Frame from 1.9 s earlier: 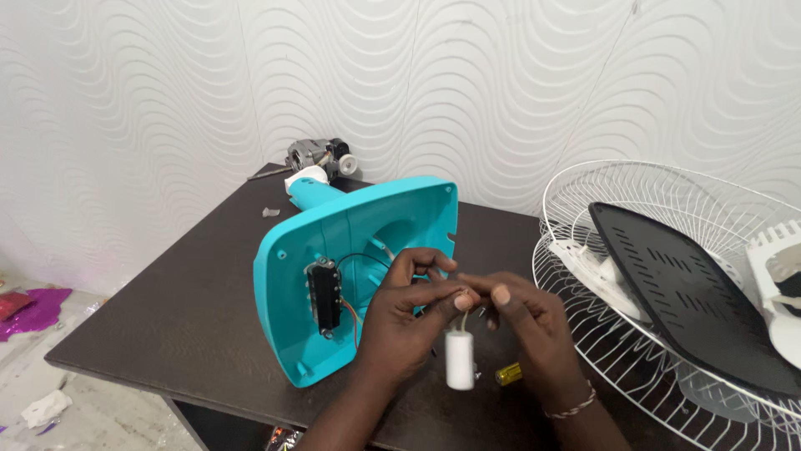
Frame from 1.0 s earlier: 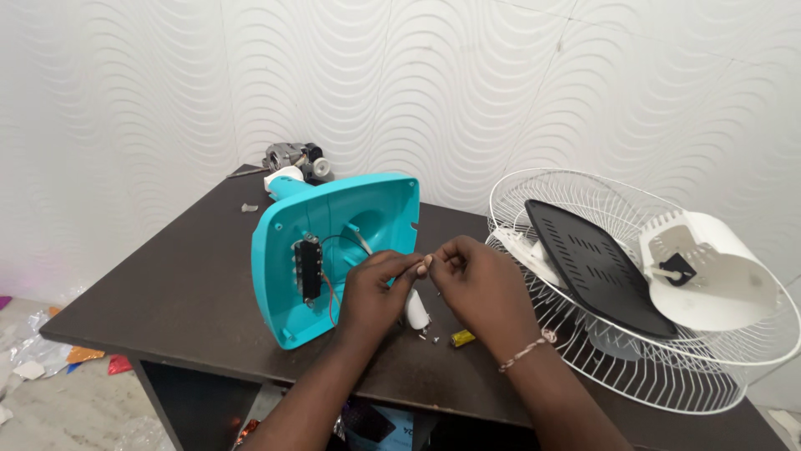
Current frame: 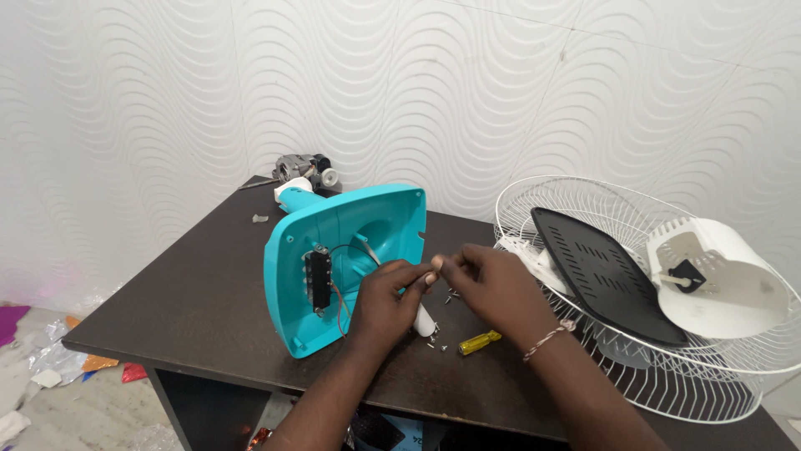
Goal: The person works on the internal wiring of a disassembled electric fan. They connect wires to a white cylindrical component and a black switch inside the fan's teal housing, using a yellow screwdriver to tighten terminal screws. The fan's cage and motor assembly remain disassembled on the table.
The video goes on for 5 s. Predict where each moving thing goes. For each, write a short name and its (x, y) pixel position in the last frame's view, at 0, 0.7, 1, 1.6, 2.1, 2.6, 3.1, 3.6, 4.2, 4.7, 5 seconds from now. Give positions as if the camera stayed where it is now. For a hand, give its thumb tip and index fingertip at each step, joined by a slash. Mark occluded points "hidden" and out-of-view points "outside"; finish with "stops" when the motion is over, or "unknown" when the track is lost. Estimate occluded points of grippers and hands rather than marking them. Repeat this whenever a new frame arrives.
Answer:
right hand: (442, 266)/(458, 281) (439, 277)/(450, 273) (444, 282)/(455, 272) (449, 269)/(447, 295) (442, 290)/(454, 285) (453, 264)/(448, 285) (445, 284)/(453, 282) (453, 277)/(456, 266) (448, 277)/(447, 279) (456, 273)/(444, 280) (459, 274)/(447, 289)

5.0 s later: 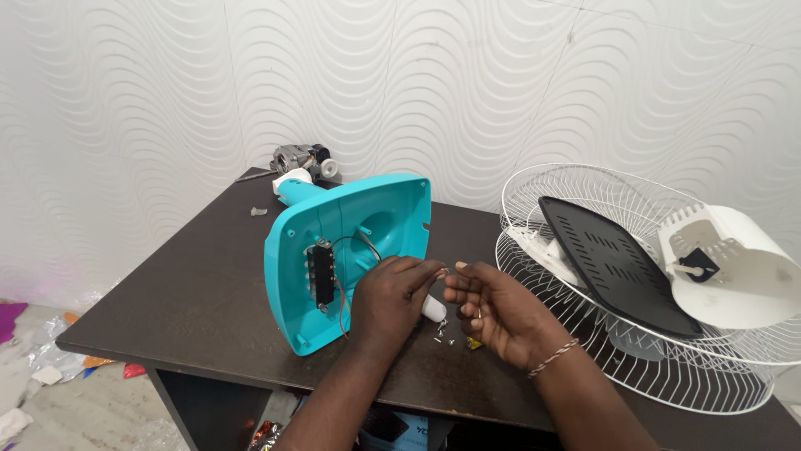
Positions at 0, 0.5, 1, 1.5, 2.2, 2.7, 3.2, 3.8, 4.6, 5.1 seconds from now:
left hand: (438, 276)/(440, 264) (435, 282)/(440, 265) (433, 284)/(438, 265) (432, 283)/(440, 267) stops
right hand: (464, 268)/(452, 283) (458, 264)/(453, 277) (446, 284)/(453, 270) (468, 266)/(460, 288) (456, 287)/(464, 279) (471, 265)/(463, 285) (457, 273)/(458, 290) (454, 286)/(462, 279) (458, 274)/(457, 285) (450, 293)/(458, 278)

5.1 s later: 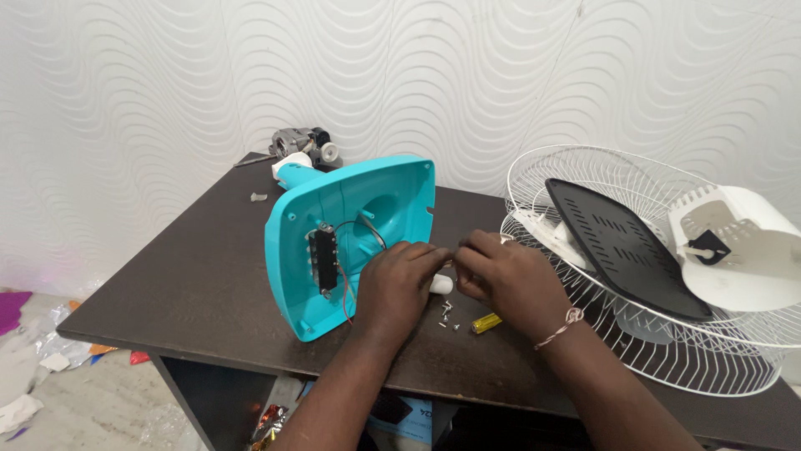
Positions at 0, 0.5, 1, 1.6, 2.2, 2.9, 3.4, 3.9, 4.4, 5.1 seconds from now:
white cylindrical capacitor with wires: (441, 284) (437, 288) (437, 276) (413, 252) (414, 222) (397, 214) (401, 212) (397, 215) stops
left hand: (434, 271)/(447, 250) (438, 257)/(441, 246) (428, 250)/(432, 238) (400, 292)/(405, 257) (387, 267)/(385, 237) (375, 247)/(372, 224) (377, 238)/(377, 234) (375, 240)/(373, 234) (366, 228)/(368, 226) (360, 224)/(368, 222)
right hand: (457, 277)/(466, 262) (451, 280)/(457, 259) (427, 288)/(433, 256) (418, 248)/(411, 244) (434, 216)/(410, 212) (412, 216)/(397, 209) (414, 218)/(399, 208) (400, 228)/(389, 218) (396, 233)/(390, 226) (461, 248)/(456, 243)

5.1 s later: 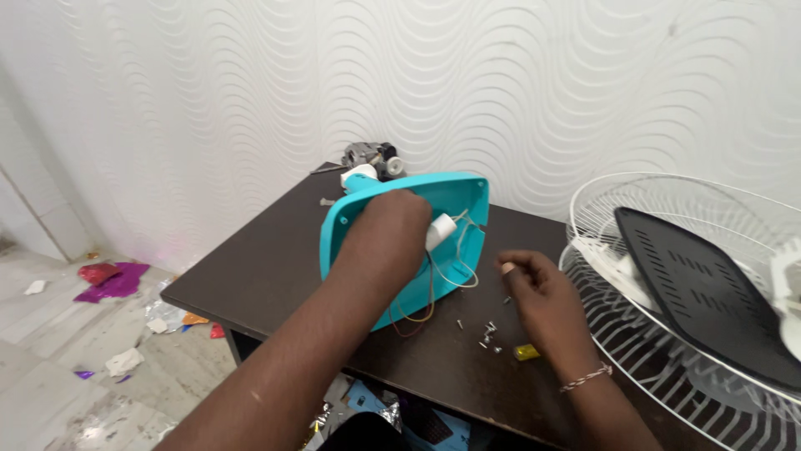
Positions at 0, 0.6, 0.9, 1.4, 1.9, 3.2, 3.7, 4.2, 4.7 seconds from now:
white cylindrical capacitor with wires: (439, 231) (438, 234) (440, 231) (434, 229) (437, 222) (436, 230) (427, 239) (422, 240) (418, 237)
left hand: (406, 234)/(414, 233) (406, 234)/(417, 230) (407, 229)/(420, 227) (405, 234)/(412, 232) (408, 235)/(411, 238) (419, 240)/(416, 234) (422, 231)/(421, 219) (410, 251)/(410, 224) (413, 249)/(405, 226)
right hand: (507, 269)/(503, 263) (498, 349)/(500, 345) (489, 326)/(492, 317) (431, 242)/(430, 234) (428, 236)/(430, 229) (430, 241)/(430, 235) (431, 241)/(436, 231) (426, 243)/(433, 234) (424, 236)/(431, 229)

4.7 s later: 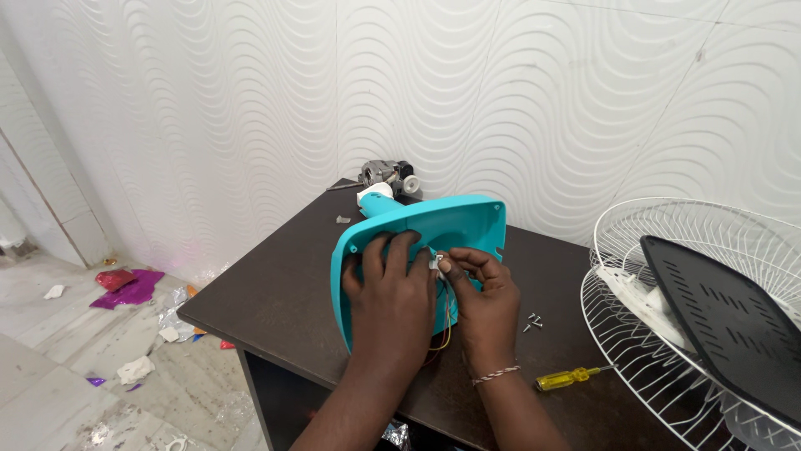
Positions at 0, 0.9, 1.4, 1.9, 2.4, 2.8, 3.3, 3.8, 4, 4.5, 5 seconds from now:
yellow screwdriver: (569, 377) (569, 377) (569, 377) (569, 377) (569, 377) (569, 377) (554, 388) (568, 332) (543, 328) (482, 336) (484, 335)
right hand: (443, 264)/(450, 256) (440, 259)/(449, 250) (440, 263)/(440, 255) (436, 262)/(437, 256) (442, 271)/(444, 256) (531, 306)/(520, 310) (566, 369)/(551, 360) (543, 331)/(554, 282) (519, 311)/(541, 298) (468, 317)/(492, 323) (470, 316)/(494, 322)

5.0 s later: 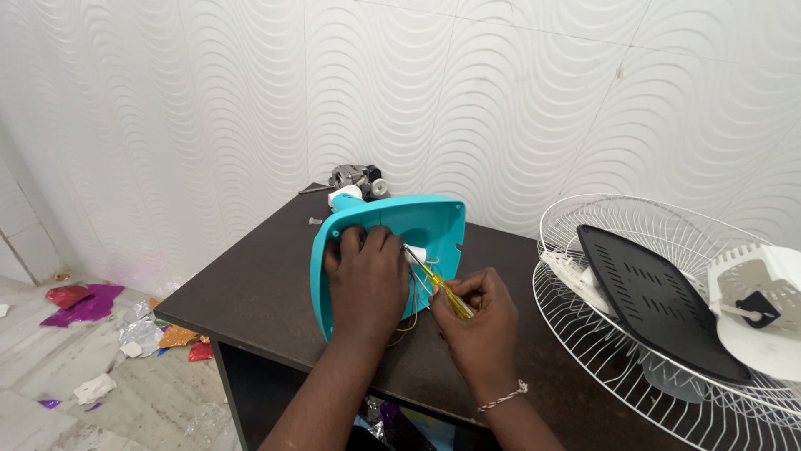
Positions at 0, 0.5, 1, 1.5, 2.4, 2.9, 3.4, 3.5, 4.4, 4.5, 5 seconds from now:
yellow screwdriver: (444, 289) (439, 291) (430, 284) (427, 273) (443, 274) (438, 275) (429, 267) (434, 276) (440, 275) (442, 276) (433, 280)
right hand: (436, 291)/(457, 294) (432, 289)/(437, 274) (429, 287)/(429, 266) (427, 269)/(429, 267) (426, 270)/(435, 262) (422, 266)/(446, 261) (431, 250)/(447, 279) (422, 265)/(443, 264) (430, 270)/(441, 261) (429, 263)/(439, 262) (423, 274)/(432, 261)

